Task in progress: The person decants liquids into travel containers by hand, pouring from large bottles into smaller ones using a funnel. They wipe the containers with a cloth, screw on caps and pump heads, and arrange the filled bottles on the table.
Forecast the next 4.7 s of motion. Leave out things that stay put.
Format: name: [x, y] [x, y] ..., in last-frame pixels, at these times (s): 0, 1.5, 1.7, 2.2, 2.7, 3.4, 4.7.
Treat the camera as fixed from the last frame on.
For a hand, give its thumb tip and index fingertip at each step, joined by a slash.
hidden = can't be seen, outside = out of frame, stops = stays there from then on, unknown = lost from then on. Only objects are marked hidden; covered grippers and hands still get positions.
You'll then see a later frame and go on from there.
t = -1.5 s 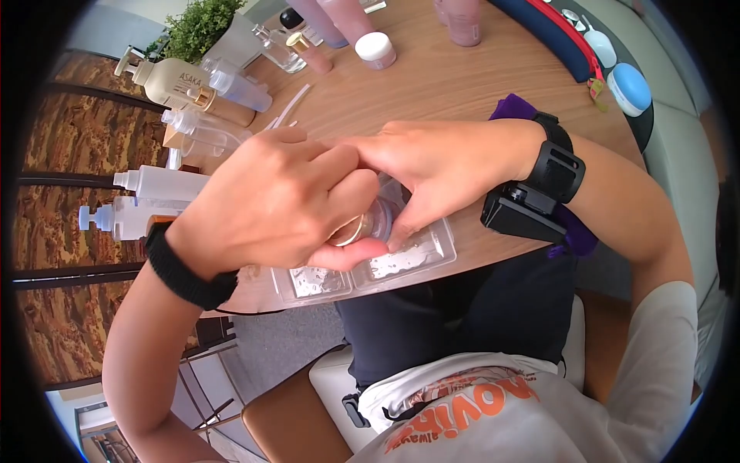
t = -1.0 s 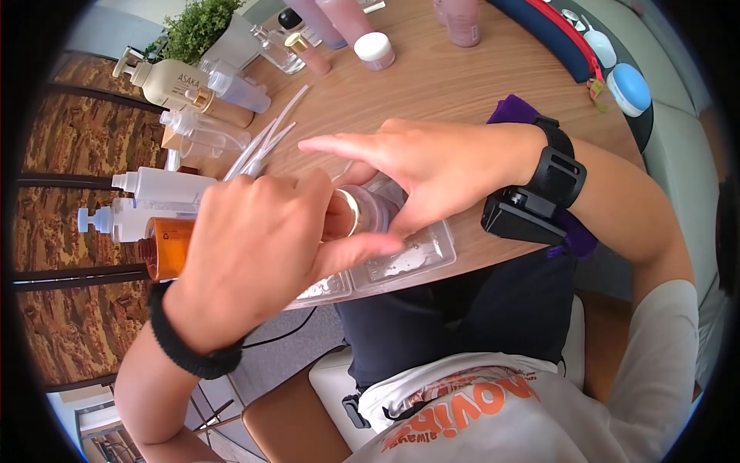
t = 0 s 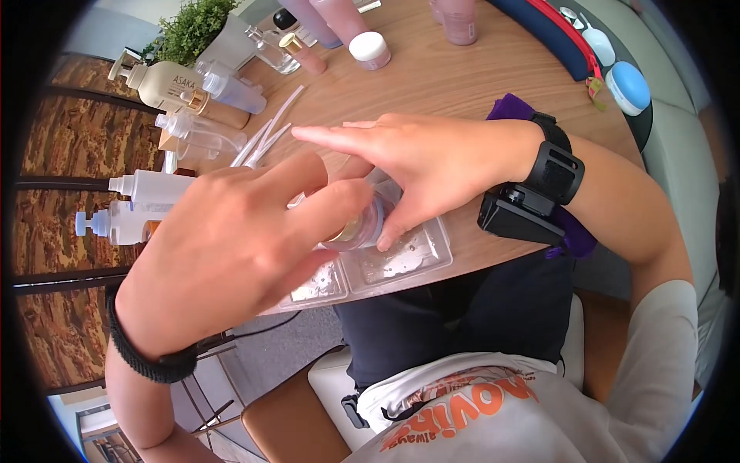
gold bottle cap: [343, 225] [351, 205] [343, 204] [323, 202] [273, 211] [306, 218] [316, 214]
small wide pink bottle: [365, 222] hidden hidden [370, 195] [346, 210] stops
left hand: [326, 266]/[341, 194] [349, 219]/[344, 201] [363, 201]/[333, 195] [350, 237]/[316, 205] [290, 216]/[255, 197] [321, 224]/[288, 197] [343, 225]/[300, 186]
right hand: [391, 242]/[296, 131] [382, 235]/[295, 123] [383, 238]/[292, 124] [384, 237]/[282, 136] [381, 241]/[284, 157] [372, 246]/[321, 185] [373, 241]/[322, 183]

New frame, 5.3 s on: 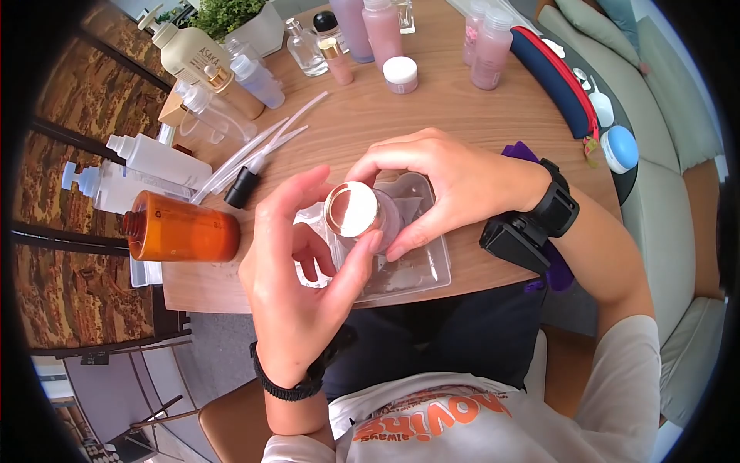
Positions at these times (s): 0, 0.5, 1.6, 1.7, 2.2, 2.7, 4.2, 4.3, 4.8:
left hand: [366, 236]/[317, 174] [364, 241]/[320, 185] [372, 232]/[344, 181] [371, 236]/[349, 176] [375, 237]/[356, 181] [366, 233]/[337, 176] [373, 235]/[351, 179] [372, 236]/[346, 182] [372, 242]/[355, 185]
right hand: [396, 255]/[356, 193] [396, 254]/[355, 192] [393, 252]/[355, 191] [394, 250]/[350, 182] [394, 252]/[331, 130] stops

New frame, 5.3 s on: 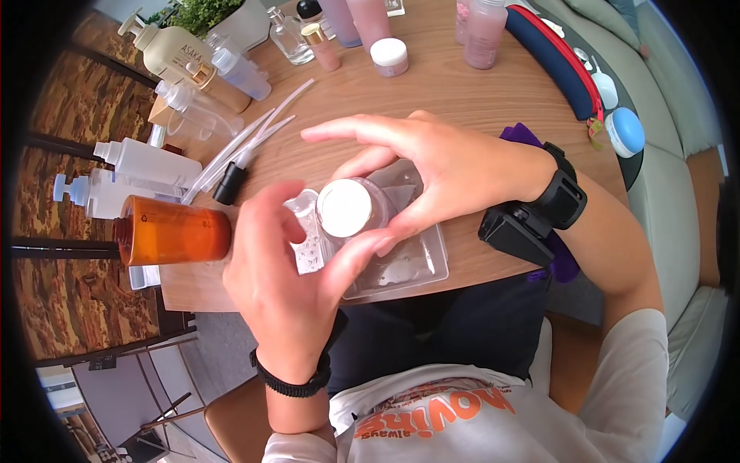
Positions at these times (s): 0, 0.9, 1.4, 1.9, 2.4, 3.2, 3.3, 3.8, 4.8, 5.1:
small wide pink bottle: [365, 213] [365, 217] [365, 217] [365, 217] [365, 217] [362, 226] [362, 226] [362, 226] [362, 228] [364, 220]
purple cloth: [538, 201] [538, 201] [538, 201] [538, 201] [538, 201] [538, 201] [538, 201] [545, 214] [477, 254] [473, 191]
left hand: [374, 233]/[296, 193] [519, 296]/[513, 248] [583, 236]/[559, 164] [561, 274]/[570, 228] [546, 290]/[565, 248] [362, 236]/[310, 211] [342, 249]/[299, 221] [523, 346]/[486, 269] [363, 279]/[315, 246] [358, 263]/[286, 208]
right hand: [383, 246]/[310, 134] [449, 35]/[323, 15] [601, 168]/[541, 102] [559, 209]/[531, 163] [531, 186]/[518, 160] [456, 238]/[434, 187] [474, 224]/[453, 170] [535, 201]/[538, 166] [427, 222]/[432, 188] [387, 164]/[380, 128]

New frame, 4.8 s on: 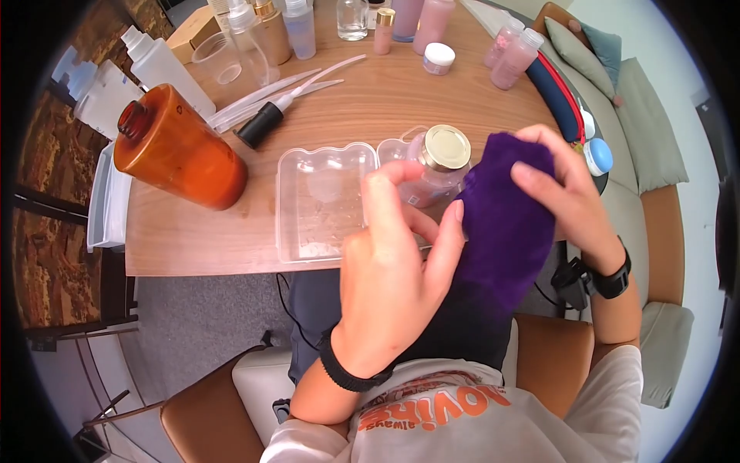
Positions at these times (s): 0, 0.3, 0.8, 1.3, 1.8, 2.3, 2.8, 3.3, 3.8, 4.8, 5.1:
gold bottle cap: [445, 149] [447, 150] [458, 156] [469, 158] stops
small wide pink bottle: [430, 177] [429, 172] [438, 185] [448, 176] stops
purple cloth: [505, 220] [511, 166] [434, 142] [510, 131] [591, 205] [566, 170] [534, 180] [546, 181] [545, 185] [531, 197] [509, 203]
left hand: [448, 212]/[410, 174] [439, 200]/[384, 134] [438, 191]/[360, 114] [464, 202]/[399, 112] [588, 272]/[547, 171] [565, 229]/[573, 212] [556, 249]/[564, 234] [555, 240]/[564, 214] [552, 245]/[548, 220] [535, 290]/[536, 244] [526, 292]/[524, 248]
right hand: [512, 166]/[504, 149] [492, 119]/[481, 96] [443, 122]/[409, 112] [526, 100]/[485, 74] [634, 168]/[616, 121] [596, 147]/[581, 120] [592, 167]/[583, 155] [564, 139]/[552, 124] [547, 139]/[535, 125] [514, 150]/[518, 129] [489, 153]/[492, 127]

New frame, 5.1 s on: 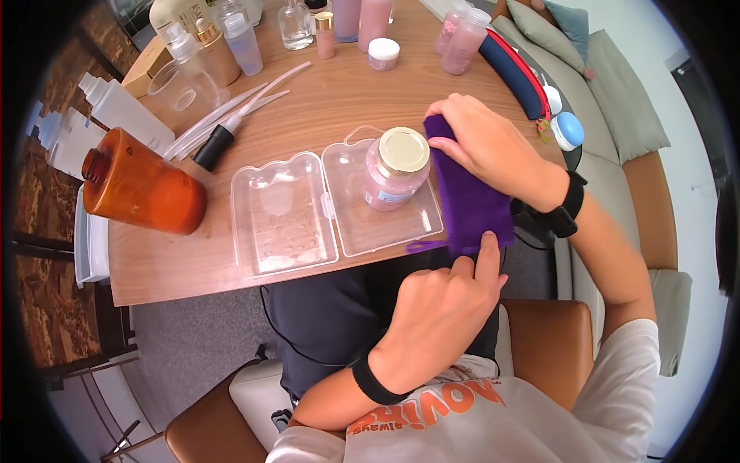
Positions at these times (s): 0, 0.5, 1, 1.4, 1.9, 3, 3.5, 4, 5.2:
small wide pink bottle: [393, 177] [393, 177] [393, 177] [396, 173] [404, 167] [409, 167] [415, 158] [413, 166] [408, 170]
purple cloth: [471, 191] [500, 170] stops
left hand: [495, 282]/[485, 238] [351, 245]/[324, 192] [349, 302]/[343, 196] [405, 203]/[400, 107] [391, 183]/[411, 129] [414, 145]/[388, 136] [417, 184]/[417, 144] [410, 141]/[408, 138] [397, 178]/[424, 139]
right hand: [439, 143]/[439, 116] [461, 161]/[442, 90] [452, 205]/[390, 132] [423, 194]/[374, 146] [424, 195]/[383, 158] [425, 197]/[390, 163] [432, 203]/[389, 163] [425, 200]/[397, 169] [420, 192]/[383, 150]

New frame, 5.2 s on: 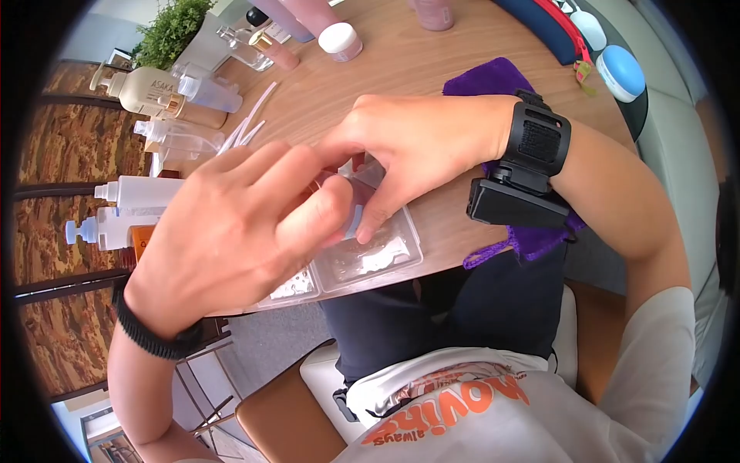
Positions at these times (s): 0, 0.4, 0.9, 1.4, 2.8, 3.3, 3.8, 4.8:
small wide pink bottle: [353, 208] [354, 204] [337, 205] [335, 205] [340, 204] [341, 204] [340, 203] hidden
left hand: [326, 231]/[329, 188] [320, 184]/[307, 183] [307, 250]/[315, 169] [287, 239]/[298, 172] [306, 246]/[306, 179] [312, 245]/[301, 181] [324, 209]/[272, 161] [393, 110]/[367, 59]
right hand: [366, 235]/[318, 192] [370, 232]/[324, 190] [365, 231]/[308, 192] [366, 233]/[315, 187] [368, 231]/[303, 186] [366, 237]/[304, 185] [366, 234]/[311, 184] [369, 231]/[336, 196]

